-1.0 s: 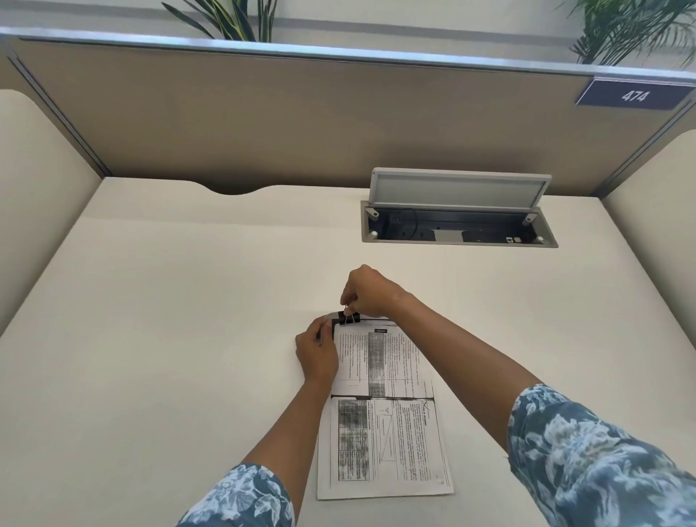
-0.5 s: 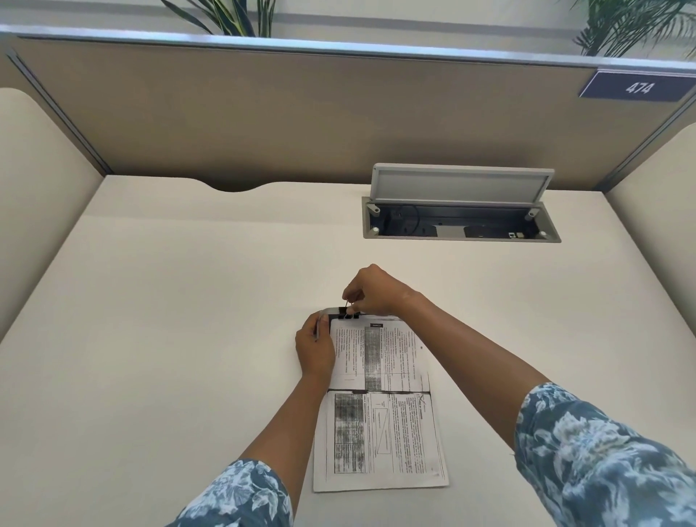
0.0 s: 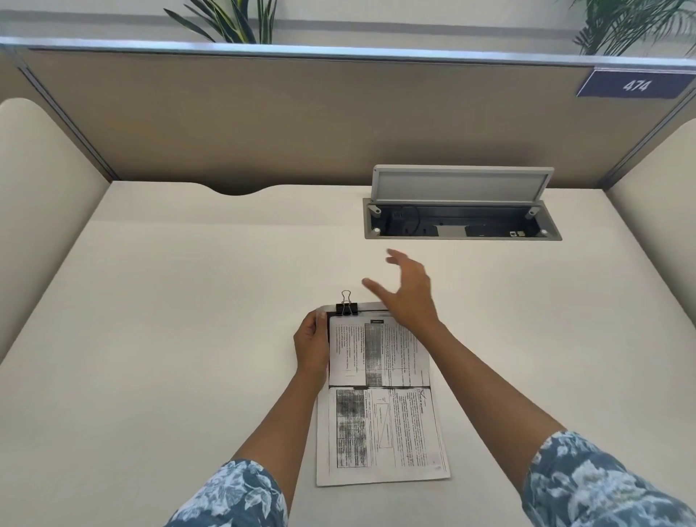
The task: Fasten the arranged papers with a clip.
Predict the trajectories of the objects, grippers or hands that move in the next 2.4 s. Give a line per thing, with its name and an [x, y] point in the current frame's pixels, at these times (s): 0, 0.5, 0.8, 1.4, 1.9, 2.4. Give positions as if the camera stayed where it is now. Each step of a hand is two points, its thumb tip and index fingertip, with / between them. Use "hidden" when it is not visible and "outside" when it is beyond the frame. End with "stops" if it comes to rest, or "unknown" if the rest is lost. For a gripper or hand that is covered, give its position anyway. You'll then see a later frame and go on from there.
stack of printed papers: [380, 389] [371, 367] [366, 356] [344, 309] [317, 282] [315, 261]
black binder clip: [347, 308] [326, 296] [314, 288] [306, 247] [289, 228] [291, 207]
left hand: [324, 313]/[335, 313] [306, 306]/[313, 302] [297, 301]/[304, 301] [312, 314]/[310, 312] [292, 311]/[275, 290] [281, 299]/[262, 261]
right hand: [365, 282]/[388, 254] [402, 345]/[396, 344] [413, 359]/[401, 354] [393, 315]/[385, 304] [366, 309]/[367, 285] [356, 295]/[368, 261]

